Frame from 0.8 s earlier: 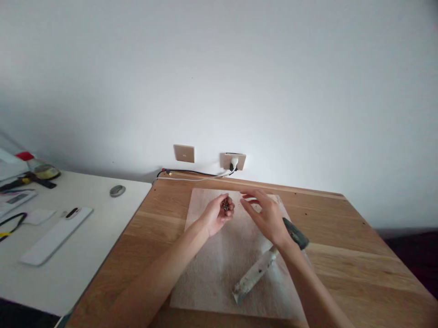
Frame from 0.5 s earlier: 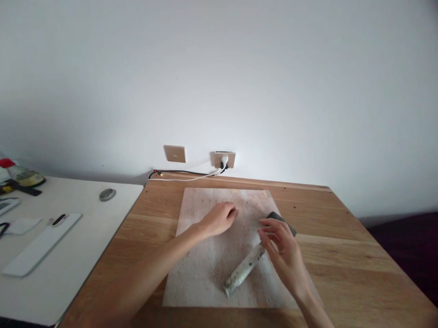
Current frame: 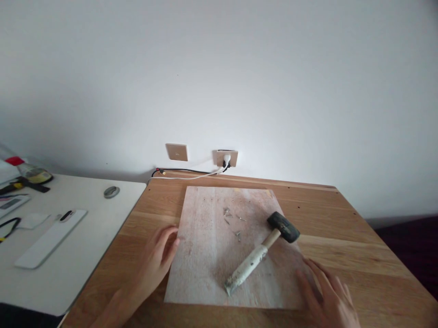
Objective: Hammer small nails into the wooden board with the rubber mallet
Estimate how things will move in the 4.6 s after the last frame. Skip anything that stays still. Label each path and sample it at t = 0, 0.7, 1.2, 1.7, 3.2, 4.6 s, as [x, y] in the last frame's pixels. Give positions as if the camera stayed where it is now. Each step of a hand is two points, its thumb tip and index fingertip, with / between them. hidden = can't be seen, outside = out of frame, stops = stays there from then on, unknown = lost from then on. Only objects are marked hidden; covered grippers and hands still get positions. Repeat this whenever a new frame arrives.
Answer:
rubber mallet with white handle: [265, 247] [265, 249] [272, 257] [265, 249] [215, 246] [215, 246]
pale wooden board: [233, 240] [232, 240] [230, 240] [235, 239] [192, 238] [180, 234]
left hand: [176, 240]/[178, 232] [207, 274]/[220, 272] [242, 258]/[258, 253] [242, 255]/[251, 246] [138, 234]/[139, 232] [121, 230]/[122, 231]
right hand: [302, 276]/[302, 261] [274, 253]/[259, 246] [280, 260]/[263, 252] [273, 256]/[260, 244] [248, 268]/[247, 255] [231, 256]/[227, 248]

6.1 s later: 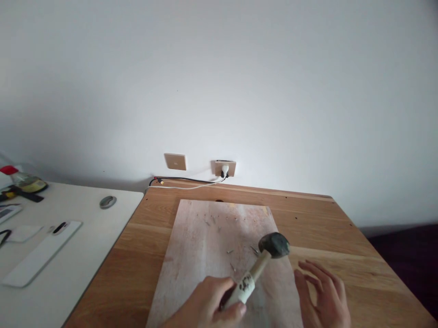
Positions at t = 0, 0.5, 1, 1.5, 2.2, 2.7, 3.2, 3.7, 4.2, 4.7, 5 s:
rubber mallet with white handle: [255, 272] [156, 252] [139, 246] [155, 220] [165, 229] [169, 228] [178, 228] [176, 229] [171, 230] stops
small metal nail: hidden [205, 226] [200, 211] [199, 214] [196, 214] [196, 214] hidden hidden hidden hidden hidden
small metal nail: hidden hidden hidden hidden hidden hidden hidden [214, 217] [205, 212] stops
left hand: [241, 307]/[235, 306] [149, 274]/[147, 285] [138, 257]/[130, 279] [146, 236]/[144, 252] [155, 243]/[152, 258] [157, 243]/[157, 254] [163, 244]/[162, 251] [164, 244]/[162, 254] [158, 247]/[155, 258] stops
right hand: [298, 273]/[299, 264] [215, 233]/[202, 231] [206, 215]/[199, 214] [201, 215]/[198, 220] [200, 215]/[192, 211] [199, 216]/[193, 209] [212, 210]/[210, 196] [218, 220]/[214, 218] [209, 216]/[205, 217] stops

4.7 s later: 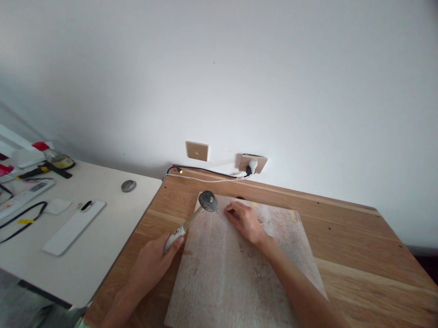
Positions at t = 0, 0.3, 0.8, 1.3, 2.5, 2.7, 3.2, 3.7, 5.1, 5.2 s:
rubber mallet with white handle: [190, 221] [190, 223] [191, 222] [204, 218] [192, 221] [192, 221] [194, 220] [213, 222] [200, 220] [201, 221]
small metal nail: hidden hidden hidden [241, 248] [241, 248] [241, 248] [241, 248] [241, 248] [241, 214] [241, 214]
left hand: [179, 238]/[177, 247] [178, 239]/[176, 249] [180, 238]/[178, 249] [191, 233]/[187, 241] [181, 238]/[179, 248] [181, 237]/[179, 248] [182, 237]/[180, 248] [198, 237]/[194, 244] [188, 237]/[185, 248] [188, 237]/[185, 248]
right hand: [229, 212]/[226, 214] [228, 213]/[225, 211] [228, 213]/[223, 204] [238, 212]/[237, 193] [235, 214]/[226, 210] [235, 213]/[226, 209] [235, 213]/[229, 203] [247, 217]/[244, 199] [245, 214]/[240, 216] [245, 214]/[241, 216]

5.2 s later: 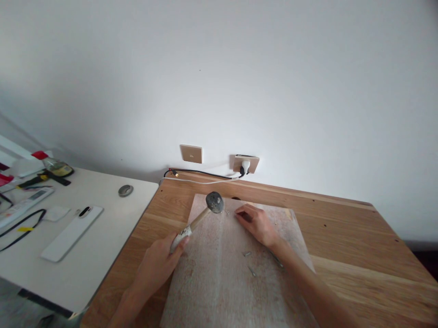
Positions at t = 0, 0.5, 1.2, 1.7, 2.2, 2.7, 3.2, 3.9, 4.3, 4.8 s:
rubber mallet with white handle: [196, 222] [202, 223] [217, 223] [207, 223] [203, 223] [211, 221] [226, 224] [211, 219] [208, 221] [205, 222]
small metal nail: [246, 253] [246, 253] [246, 253] [246, 232] [244, 216] [243, 216] hidden hidden hidden hidden
small metal nail: hidden hidden hidden hidden hidden hidden [279, 260] [272, 256] [270, 235] [254, 216]
left hand: [183, 239]/[181, 250] [189, 239]/[187, 249] [204, 237]/[198, 243] [196, 238]/[193, 247] [192, 239]/[189, 250] [199, 237]/[195, 248] [213, 238]/[206, 245] [200, 234]/[195, 245] [197, 236]/[194, 246] [193, 238]/[191, 247]
right hand: [239, 215]/[235, 217] [237, 215]/[233, 210] [257, 237]/[249, 237] [251, 236]/[243, 238] [248, 217]/[245, 219] [246, 217]/[243, 212] [268, 223]/[265, 214] [283, 267]/[268, 265] [277, 240]/[267, 239] [258, 219]/[250, 219]

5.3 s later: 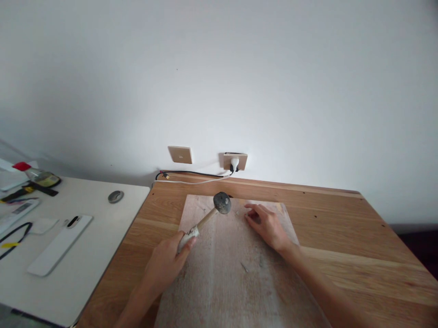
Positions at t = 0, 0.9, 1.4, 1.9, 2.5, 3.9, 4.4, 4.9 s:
rubber mallet with white handle: [203, 222] [220, 222] [221, 223] [222, 222] [227, 222] [207, 224] [211, 223] [231, 219]
small metal nail: hidden hidden hidden hidden [265, 246] [255, 212] [257, 215] [256, 216]
left hand: [192, 238]/[189, 249] [208, 237]/[202, 245] [208, 238]/[201, 248] [210, 237]/[204, 246] [215, 237]/[208, 242] [196, 240]/[193, 249] [199, 240]/[195, 249] [218, 234]/[210, 241]
right hand: [250, 216]/[244, 209] [249, 216]/[244, 209] [249, 215]/[245, 207] [248, 218]/[247, 206] [274, 253]/[259, 250] [259, 216]/[252, 214] [260, 217]/[254, 209] [258, 217]/[256, 210]

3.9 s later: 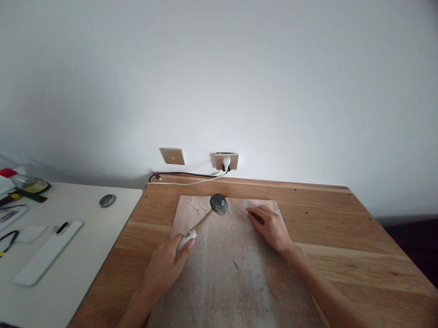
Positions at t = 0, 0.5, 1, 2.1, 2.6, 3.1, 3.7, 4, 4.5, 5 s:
rubber mallet with white handle: [201, 224] [204, 224] [223, 219] [220, 221] [220, 221] [223, 221] [244, 218] [240, 217] [236, 216] [242, 218]
small metal nail: [236, 265] [236, 265] [236, 265] [234, 266] [261, 215] [260, 216] [266, 217] [261, 216] [260, 215] [263, 217]
left hand: [189, 241]/[186, 251] [192, 241]/[188, 251] [210, 234]/[203, 242] [208, 236]/[202, 245] [207, 237]/[201, 244] [211, 236]/[203, 243] [231, 230]/[220, 234] [228, 230]/[218, 234] [224, 229]/[216, 233] [229, 232]/[220, 234]
right hand: [251, 215]/[245, 212] [253, 216]/[246, 208] [251, 215]/[248, 209] [239, 266]/[236, 269] [264, 217]/[262, 219] [262, 216]/[260, 209] [273, 219]/[273, 206] [265, 217]/[264, 205] [262, 217]/[262, 205] [268, 218]/[271, 203]

